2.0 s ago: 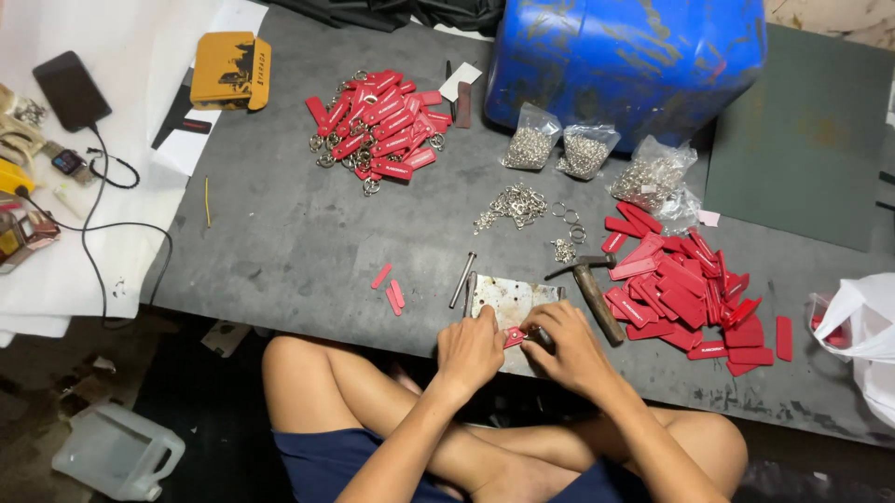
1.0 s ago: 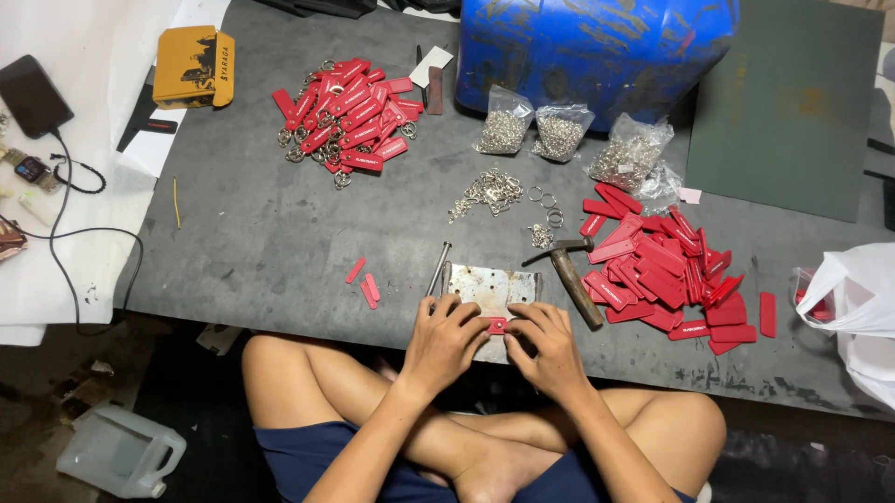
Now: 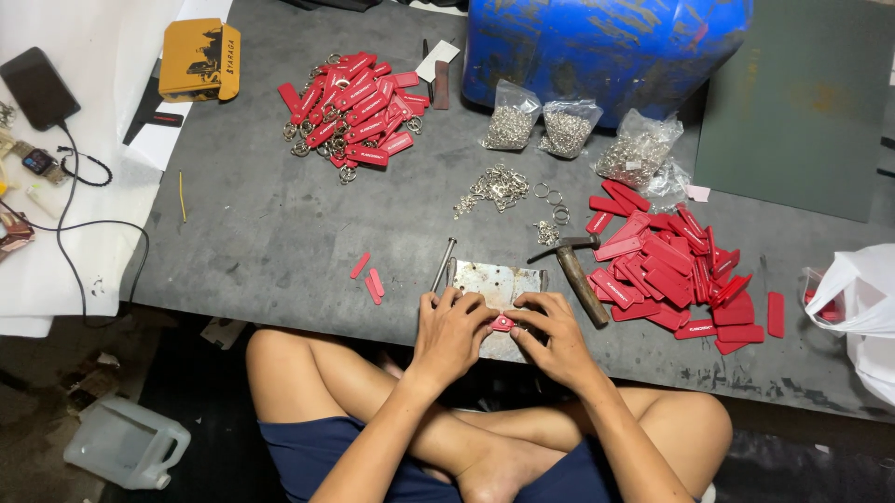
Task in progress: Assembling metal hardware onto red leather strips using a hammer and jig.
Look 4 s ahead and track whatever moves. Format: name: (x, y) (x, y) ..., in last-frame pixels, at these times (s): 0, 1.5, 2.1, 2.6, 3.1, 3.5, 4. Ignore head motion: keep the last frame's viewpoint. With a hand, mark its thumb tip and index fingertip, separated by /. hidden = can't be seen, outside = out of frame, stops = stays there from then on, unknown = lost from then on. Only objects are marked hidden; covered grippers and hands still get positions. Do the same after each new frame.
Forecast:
steel punch rod: (443, 265) (447, 258) (475, 282) (498, 305) stops
wooden-handled hammer: (579, 279) (579, 279) (579, 279) (579, 279) (579, 279) (584, 265) (554, 331)
left hand: (491, 325)/(494, 318) (440, 274)/(433, 267) (482, 291)/(484, 288) (492, 309)/(503, 305) (493, 310)/(507, 306) (491, 308)/(504, 307) (486, 317)/(506, 298)
right hand: (511, 328)/(505, 315) (502, 327)/(505, 314) (500, 324)/(502, 310) (498, 324)/(502, 309) (522, 315)/(529, 292) (582, 275)/(598, 271) (554, 365)/(566, 340)

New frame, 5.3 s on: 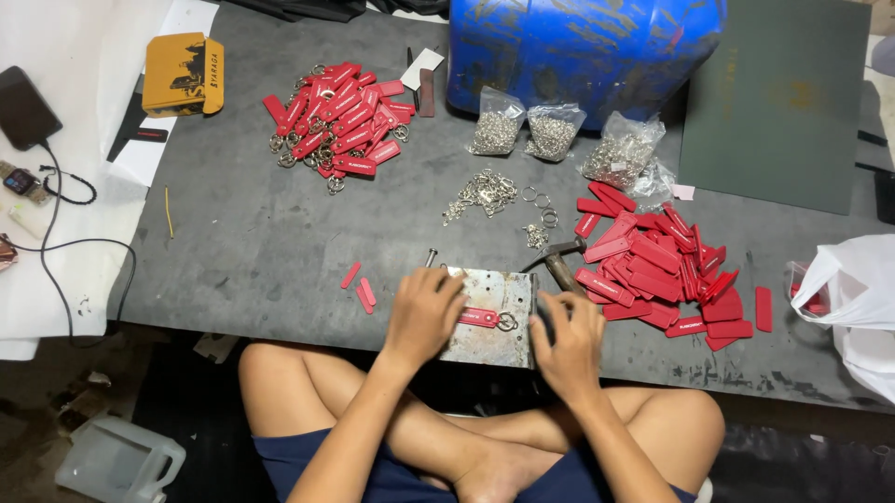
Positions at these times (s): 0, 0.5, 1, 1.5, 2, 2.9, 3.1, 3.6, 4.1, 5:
red leather strip with key ring: (484, 319) (503, 321) (506, 328) (504, 322) (503, 321) (478, 304) (450, 295) (395, 114) hidden hidden
left hand: (465, 295)/(462, 275) (497, 329)/(499, 326) (497, 328)/(501, 336) (496, 324)/(507, 322) (495, 322)/(503, 328) (427, 299)/(438, 298) (411, 299)/(411, 296) (321, 164)/(292, 148) (438, 271)/(446, 259) (513, 300)/(518, 292)
right hand: (533, 319)/(540, 294) (514, 313)/(516, 309) (514, 315)/(509, 319) (523, 308)/(512, 312) (527, 305)/(514, 311) (496, 310)/(488, 307) (471, 298)/(466, 300) (393, 128)/(402, 112) (464, 289)/(460, 278) (612, 283)/(621, 261)

